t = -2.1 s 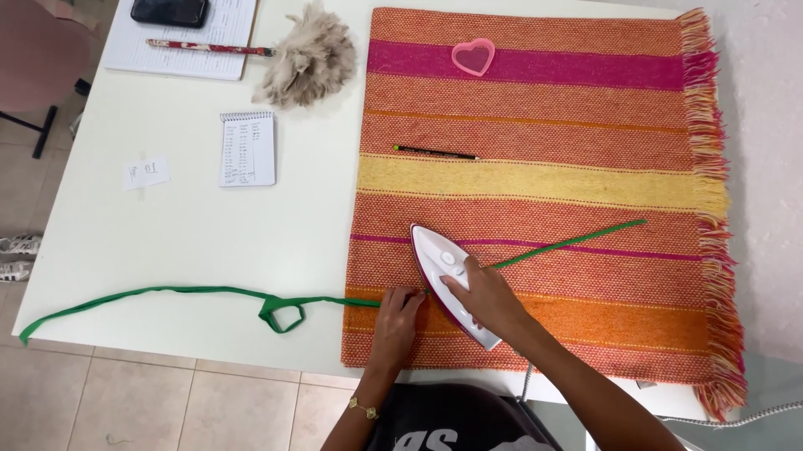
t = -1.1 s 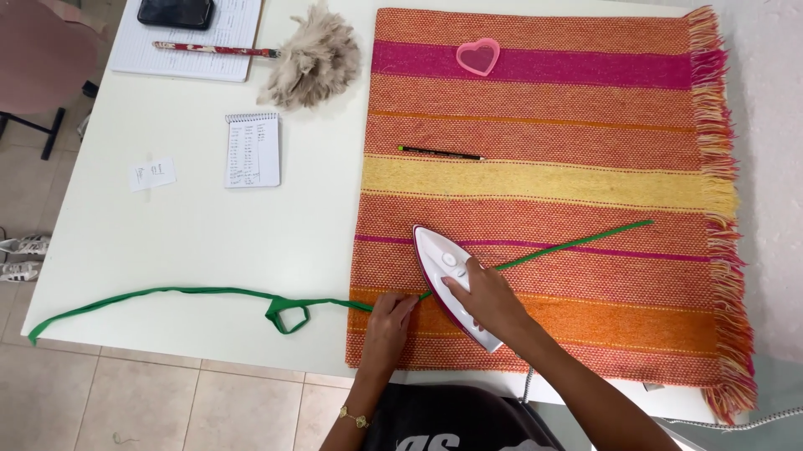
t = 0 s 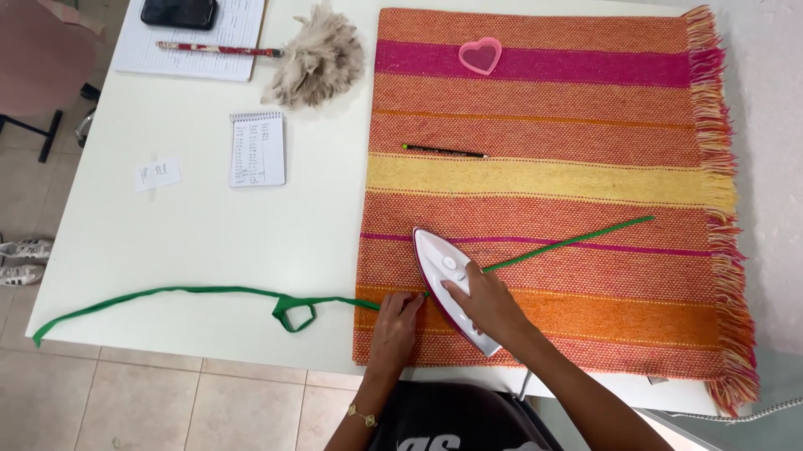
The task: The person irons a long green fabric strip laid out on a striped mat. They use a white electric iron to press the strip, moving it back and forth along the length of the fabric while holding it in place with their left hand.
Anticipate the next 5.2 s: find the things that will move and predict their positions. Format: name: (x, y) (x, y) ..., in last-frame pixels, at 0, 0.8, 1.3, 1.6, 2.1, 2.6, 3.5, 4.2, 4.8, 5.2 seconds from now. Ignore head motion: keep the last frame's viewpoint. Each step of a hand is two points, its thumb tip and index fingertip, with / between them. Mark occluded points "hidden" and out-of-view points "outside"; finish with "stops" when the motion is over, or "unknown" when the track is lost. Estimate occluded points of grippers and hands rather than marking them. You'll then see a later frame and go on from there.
white electric iron: (455, 288) (450, 287) (446, 290) (447, 291) (459, 287) (467, 284) (443, 285) (440, 287) stops
left hand: (415, 307)/(421, 294) (408, 308)/(412, 300) (406, 314)/(413, 302) (407, 314)/(412, 300) (406, 312)/(419, 295) (405, 312)/(418, 297) (401, 312)/(412, 299) (403, 311)/(406, 304) (396, 309)/(397, 307) (392, 312)/(392, 311)
right hand: (444, 281)/(463, 281) (440, 279)/(460, 279) (436, 282)/(456, 281) (437, 283)/(455, 285) (449, 278)/(468, 277) (460, 274)/(478, 275) (431, 277)/(450, 279) (430, 281)/(447, 285) (506, 275)/(510, 241) (440, 298)/(450, 276)

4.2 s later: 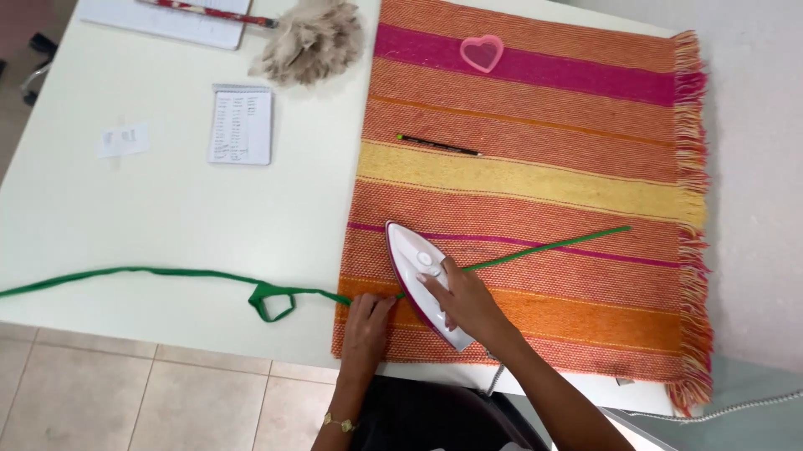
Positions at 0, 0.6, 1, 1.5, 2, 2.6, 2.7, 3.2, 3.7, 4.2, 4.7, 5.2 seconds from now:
white electric iron: (428, 283) (431, 288) (425, 285) (423, 285) (416, 295) (407, 295) (405, 295) (403, 298) (395, 294) (393, 299) (385, 298) (383, 297)
long green fabric strip: (317, 292) (308, 293) (307, 291) (308, 294) (308, 292) (306, 296) (305, 301) (305, 306) (302, 310) stops
left hand: (389, 305)/(393, 298) (382, 304)/(382, 301) (376, 306)/(377, 305) (369, 314)/(378, 303) (372, 314)/(378, 302) (367, 314)/(369, 304) (365, 316)/(368, 306) (361, 318)/(364, 305) (357, 321)/(362, 305) (353, 321)/(356, 308) stops
right hand: (420, 277)/(435, 281) (494, 275)/(500, 241) (430, 295)/(440, 273) (414, 282)/(427, 288) (405, 290)/(420, 296) (399, 289)/(416, 287) (398, 289)/(415, 294) (395, 292)/(412, 292) (385, 288)/(404, 290) (382, 293)/(401, 290) (377, 293)/(397, 293) (373, 292)/(396, 287)

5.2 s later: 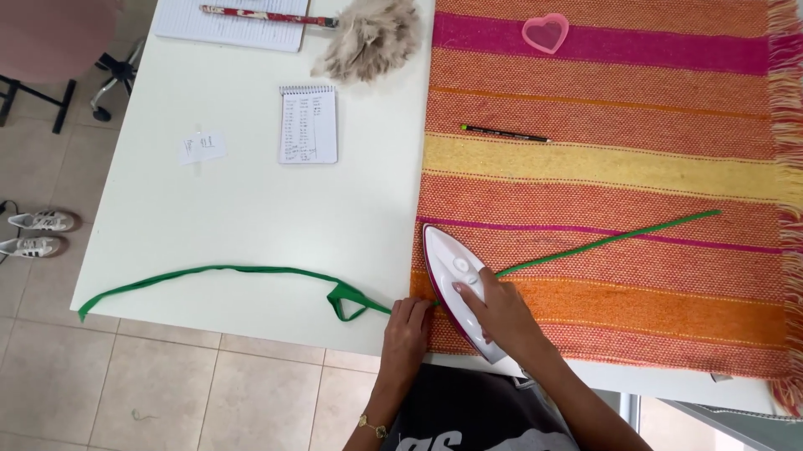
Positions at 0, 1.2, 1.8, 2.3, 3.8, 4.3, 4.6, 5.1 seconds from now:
white electric iron: (462, 289) (521, 328) (551, 330) stops
long green fabric strip: (378, 307) (375, 316) (375, 316) (392, 308) (322, 242) (404, 248) (421, 251) (439, 254)
left hand: (428, 312)/(431, 303) (423, 315)/(427, 301) (430, 317)/(429, 304) (456, 304)/(459, 296) outside/(1, 147) (469, 254)/(476, 229) (488, 262)/(496, 260) (535, 257)/(533, 245)
right hand: (458, 284)/(475, 279) (534, 350)/(541, 334) (679, 217)/(682, 202) (707, 217)/(710, 209) (603, 246)/(603, 242) (610, 252)/(605, 241) (611, 252)/(609, 240) (558, 260)/(551, 247)

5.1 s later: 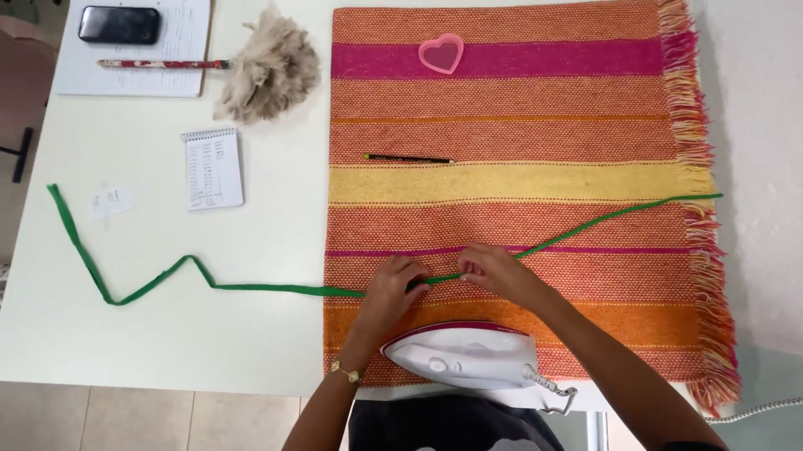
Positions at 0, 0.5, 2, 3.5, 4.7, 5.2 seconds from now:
white electric iron: (463, 355) (463, 355) (516, 298) (456, 269) (442, 272) (436, 269)
left hand: (431, 286)/(428, 275) (430, 285)/(431, 282) (420, 287)/(432, 291) (415, 292)/(417, 291) (404, 295)/(406, 295) (399, 304)/(406, 302)
right hand: (464, 283)/(457, 271) (460, 280)/(448, 266) (512, 289)/(515, 289) (441, 257)/(457, 263) (424, 260)/(443, 265) (419, 256)/(438, 258)

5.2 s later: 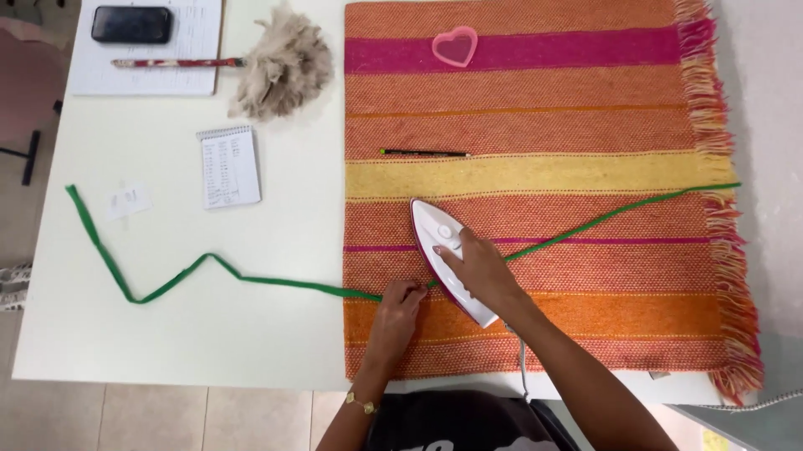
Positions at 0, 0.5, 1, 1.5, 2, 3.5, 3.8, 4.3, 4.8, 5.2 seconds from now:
white electric iron: (453, 259) (449, 267) (444, 265) (439, 266) (433, 271) (425, 276) (425, 275) (422, 278) (423, 285) (418, 286)
long green fabric strip: (354, 293) (354, 296) (354, 298) (353, 299) (354, 302) (355, 305) (351, 310) stops
left hand: (418, 295)/(425, 293) (417, 298)/(426, 292) (411, 295)/(414, 292) (407, 299)/(414, 298) (403, 299)/(409, 297) (399, 304)/(400, 296) (394, 308)/(396, 302) (393, 314)/(393, 303) stops
right hand: (439, 245)/(456, 247) (437, 257)/(455, 260) (431, 252)/(449, 254) (425, 253)/(446, 252) (419, 258)/(438, 260) (407, 266)/(430, 256) (408, 267)/(430, 258) (404, 267)/(426, 256) (403, 274)/(425, 257) (399, 276)/(419, 259)

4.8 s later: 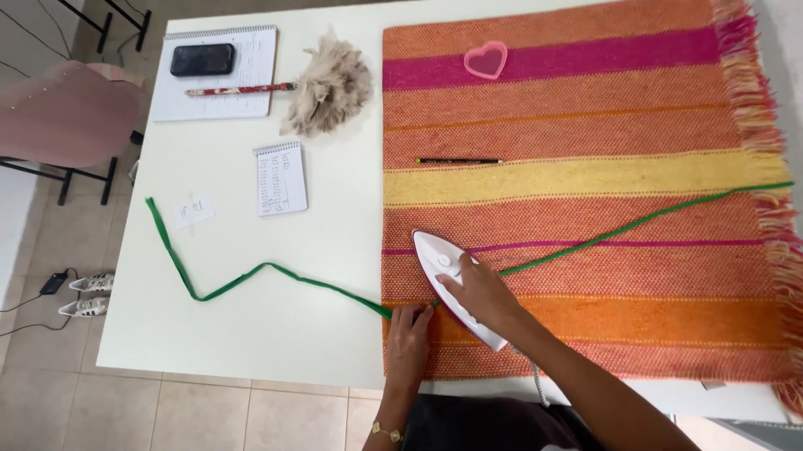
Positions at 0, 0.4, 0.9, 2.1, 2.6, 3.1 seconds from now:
white electric iron: (458, 288) (453, 289) (444, 294) (437, 302) stops
long green fabric strip: (390, 313) (390, 316) (376, 312) (374, 321) stops
left hand: (426, 318)/(429, 305) (426, 319)/(430, 306) (417, 313)/(418, 311) (411, 326)/(412, 315) stops
right hand: (439, 276)/(459, 262) (434, 278)/(454, 264) (429, 285)/(452, 269) (422, 294)/(446, 288) stops

